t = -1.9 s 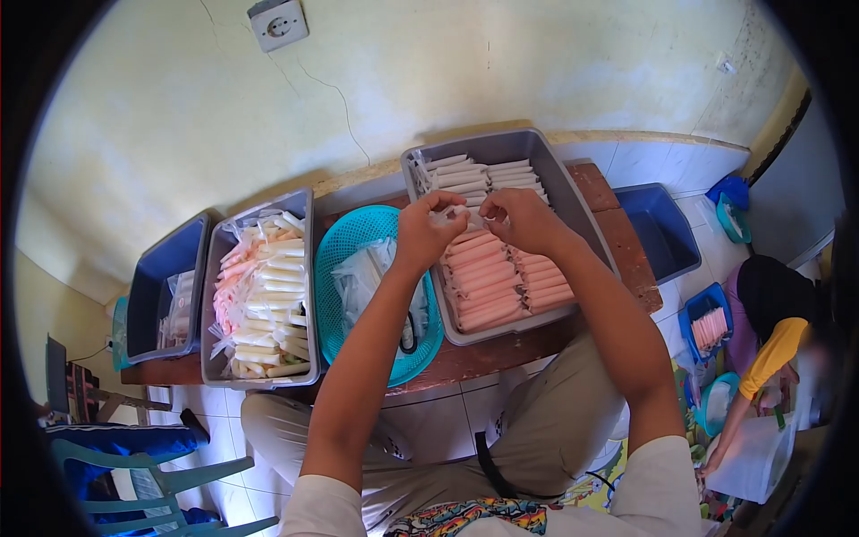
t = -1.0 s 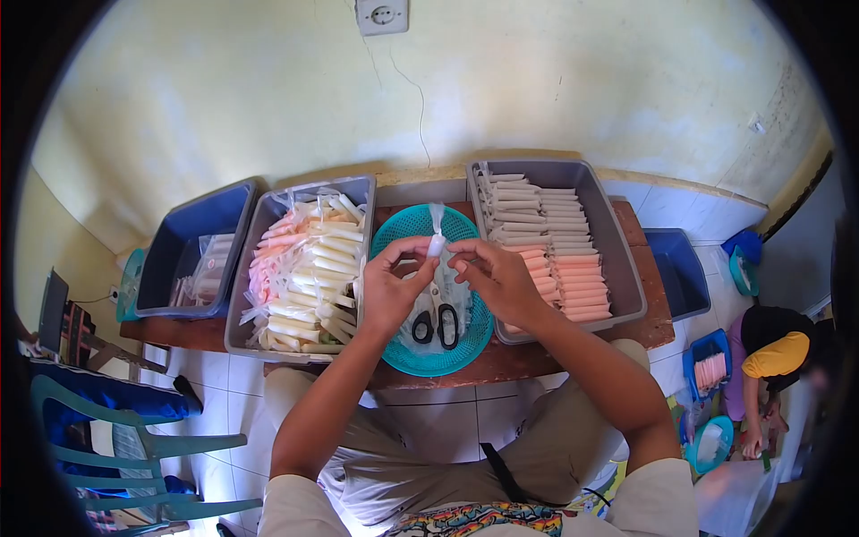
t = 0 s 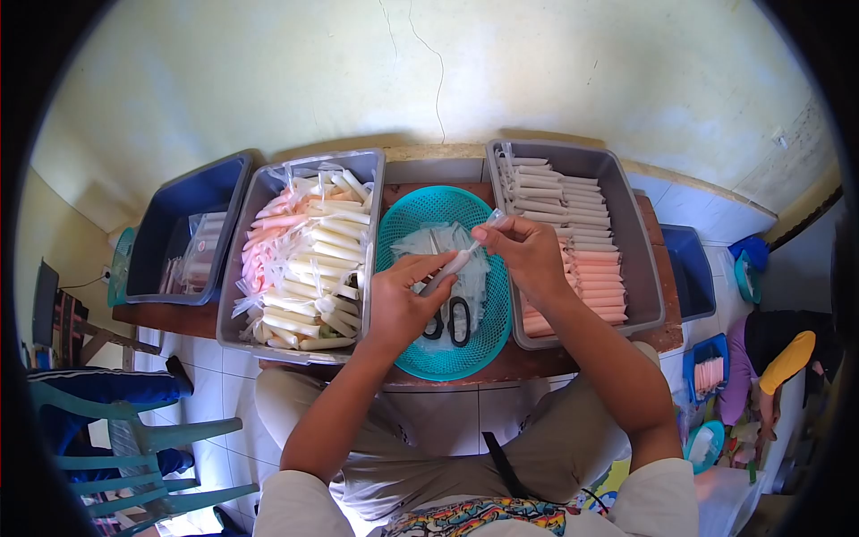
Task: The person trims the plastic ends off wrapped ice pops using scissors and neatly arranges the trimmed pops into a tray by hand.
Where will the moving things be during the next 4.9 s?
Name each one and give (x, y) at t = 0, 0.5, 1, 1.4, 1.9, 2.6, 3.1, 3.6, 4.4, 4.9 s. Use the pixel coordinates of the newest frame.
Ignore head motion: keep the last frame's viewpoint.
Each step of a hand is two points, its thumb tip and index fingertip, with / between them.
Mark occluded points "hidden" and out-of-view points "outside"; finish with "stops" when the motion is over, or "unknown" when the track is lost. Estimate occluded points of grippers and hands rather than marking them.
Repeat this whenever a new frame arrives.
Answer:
white wrapped ice pop: (444, 274) (432, 272) (405, 254) (406, 262) (397, 259) (380, 243) (389, 254) (390, 254) (386, 255) (403, 256)
left hand: (450, 282)/(451, 254) (438, 277)/(443, 249) (411, 258)/(407, 231) (414, 264)/(411, 239) (406, 263)/(401, 238) (382, 245)/(382, 220) (391, 259)/(406, 236) (391, 261)/(406, 239) (391, 265)/(402, 241) (406, 259)/(411, 240)
right hand: (474, 233)/(476, 236) (480, 220)/(476, 220) (437, 311)/(449, 268) (430, 325)/(450, 283) (444, 319)/(460, 264) (443, 349)/(453, 265) (435, 342)/(449, 260) (435, 340)/(448, 262) (433, 328)/(449, 267) (435, 315)/(449, 261)

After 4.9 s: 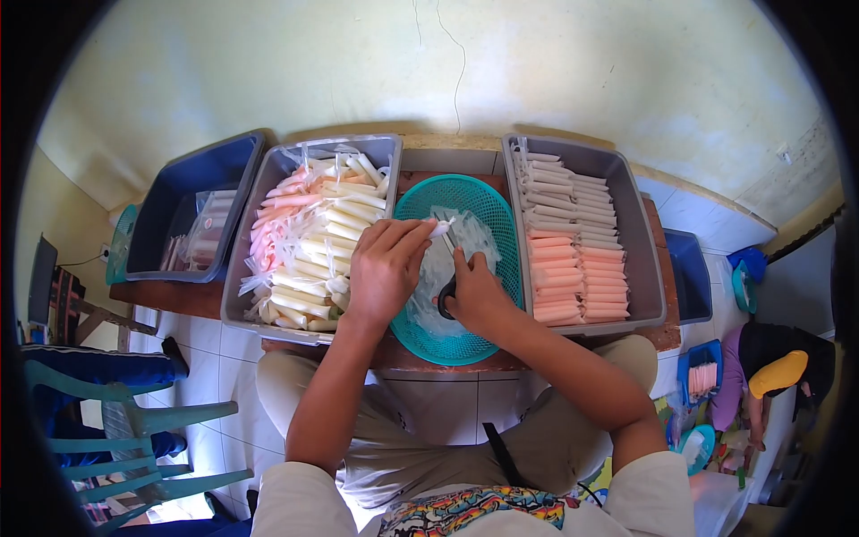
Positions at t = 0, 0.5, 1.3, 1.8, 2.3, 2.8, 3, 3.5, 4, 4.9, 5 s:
white wrapped ice pop: (421, 239) (423, 240) (466, 247) (560, 227) (605, 213) (595, 216) (596, 218) (594, 222) (592, 223) hidden hidden
left hand: (424, 243)/(431, 224) (428, 244)/(434, 223) (465, 255)/(455, 201) (547, 232)/(545, 195) (574, 218)/(593, 199) (567, 221)/(593, 204) (564, 231)/(592, 216) (564, 244)/(588, 221) (562, 252)/(584, 223) (567, 220)/(579, 215) (562, 220)/(569, 216)
right hand: (446, 301)/(461, 248) (449, 302)/(460, 256) (481, 282)/(491, 252) (565, 241)/(568, 231) (618, 220)/(616, 216) (609, 214)/(603, 217) (608, 214)/(603, 218) (609, 215)/(606, 217) (608, 217)/(604, 217) (602, 221)/(597, 214) (595, 223)/(591, 216)

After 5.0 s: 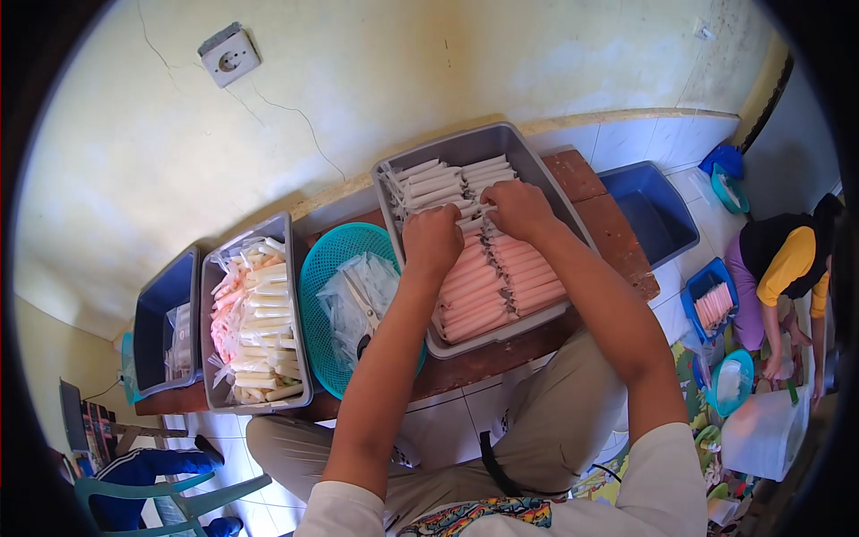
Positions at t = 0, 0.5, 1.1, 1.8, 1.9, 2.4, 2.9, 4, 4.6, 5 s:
white wrapped ice pop: hidden (464, 225) (464, 229) (437, 233) (422, 245) (358, 278) (353, 302) (355, 304) (352, 303) (335, 299)
left hand: (450, 225)/(457, 217) (439, 233)/(445, 225) (453, 239)/(452, 229) (436, 227)/(413, 192) (417, 238)/(400, 207) (365, 286)/(357, 268) (362, 309)/(352, 289) (363, 311)/(354, 291) (360, 312)/(351, 290) (342, 307)/(332, 286)
right hand: (493, 209)/(488, 204) (484, 224)/(479, 218) (476, 234)/(476, 224) (447, 247)/(441, 230) (439, 261)/(434, 248) (367, 279)/(364, 253) (354, 291)/(360, 283) (359, 260)/(369, 264) (363, 244)/(368, 248) (358, 253)/(361, 246)

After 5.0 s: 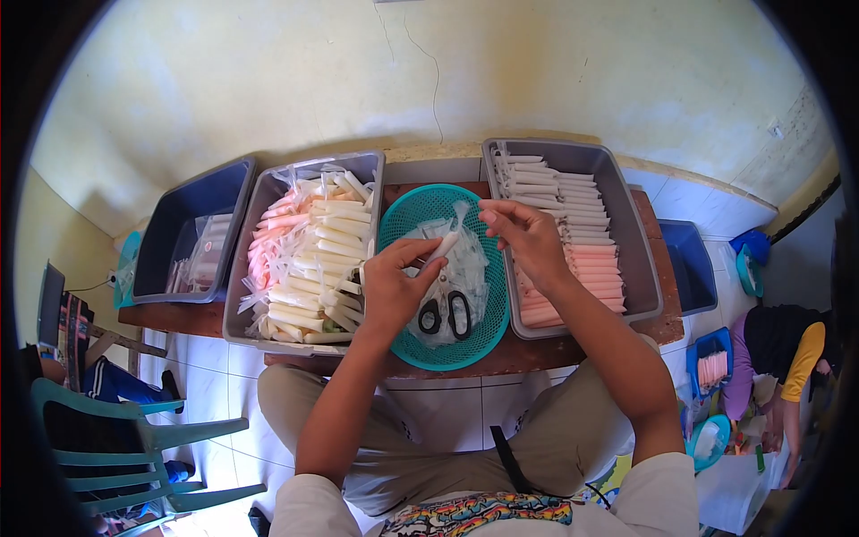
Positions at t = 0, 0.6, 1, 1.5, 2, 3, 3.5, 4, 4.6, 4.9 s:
black-handled scissors: (443, 286) (442, 282) (442, 279) (459, 264) (455, 272) (449, 270) (450, 275) (444, 273) (441, 279) (437, 278)
white wrapped ice pop: (438, 252) (412, 241) (407, 243) (378, 229) (389, 233) (394, 242) stops
left hand: (442, 263)/(438, 238) (419, 246)/(414, 222) (416, 249)/(411, 227) (386, 232)/(379, 207) (393, 236)/(391, 215) (400, 249)/(403, 228) stops
right hand: (486, 214)/(481, 209) (433, 316)/(451, 274) (439, 308)/(451, 272) (460, 312)/(461, 249) (451, 325)/(450, 251) (435, 322)/(446, 247) (432, 317)/(446, 256) (413, 301)/(446, 251) (437, 307)/(445, 257) (434, 311)/(443, 261)

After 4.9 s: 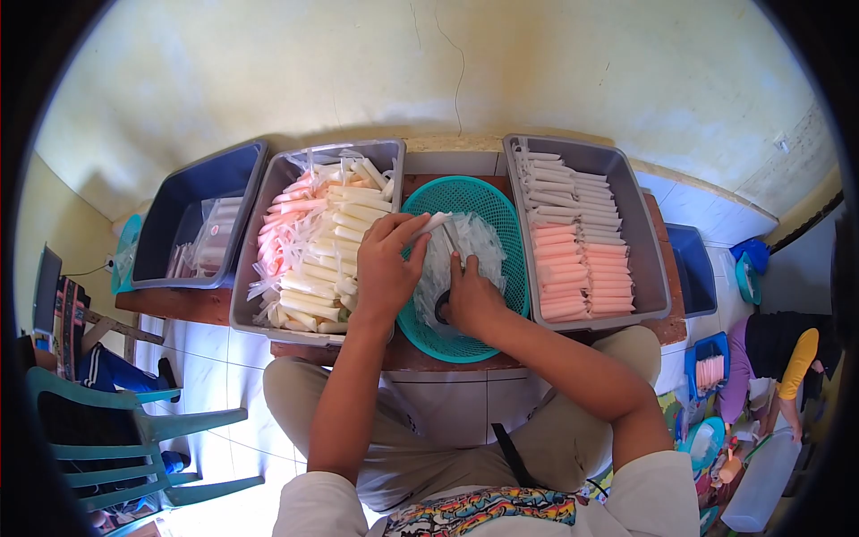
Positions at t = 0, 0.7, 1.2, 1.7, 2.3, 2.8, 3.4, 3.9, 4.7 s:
white wrapped ice pop: (421, 231) (461, 239) (551, 235) (605, 220) (599, 228) (599, 231) (597, 234) (597, 234) hidden
left hand: (425, 238)/(426, 216) (463, 236)/(445, 194) (536, 235)/(527, 213) (594, 229)/(594, 208) (581, 238)/(591, 225) (582, 241)/(590, 225) (582, 249)/(586, 232) (582, 250)/(586, 235) (562, 206)/(568, 197)
right hand: (451, 303)/(461, 253) (467, 274)/(475, 240) (564, 252)/(567, 240) (622, 226)/(622, 221) (617, 225)/(615, 222) (618, 225)/(617, 221) (616, 225)/(615, 223) (615, 225)/(614, 224) (586, 213)/(590, 199)

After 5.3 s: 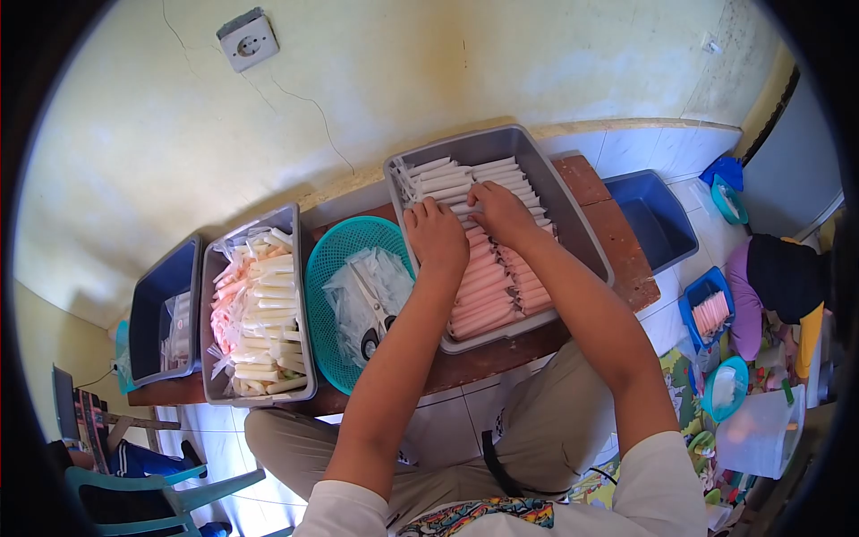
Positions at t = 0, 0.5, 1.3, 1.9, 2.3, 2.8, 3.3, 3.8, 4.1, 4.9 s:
white wrapped ice pop: (460, 211) (465, 209) (486, 204) (432, 210) (386, 235) (368, 274) (338, 295) (325, 292) (306, 283) (306, 288)
left hand: (445, 227)/(439, 213) (445, 226)/(440, 211) (470, 206)/(476, 194) (437, 207)/(410, 186) (395, 241)/(380, 225) (378, 285)/(366, 262) (348, 301)/(337, 278) (331, 302)/(318, 281) (317, 296)/(302, 274) (316, 298)/(300, 276)
right hand: (473, 218)/(472, 202) (477, 215)/(473, 205) (496, 212)/(494, 197) (444, 232)/(437, 210) (406, 240)/(401, 211) (369, 252)/(374, 245) (358, 242)/(359, 243) (354, 238)/(352, 231) (350, 314)/(358, 281) (375, 345)/(378, 289)

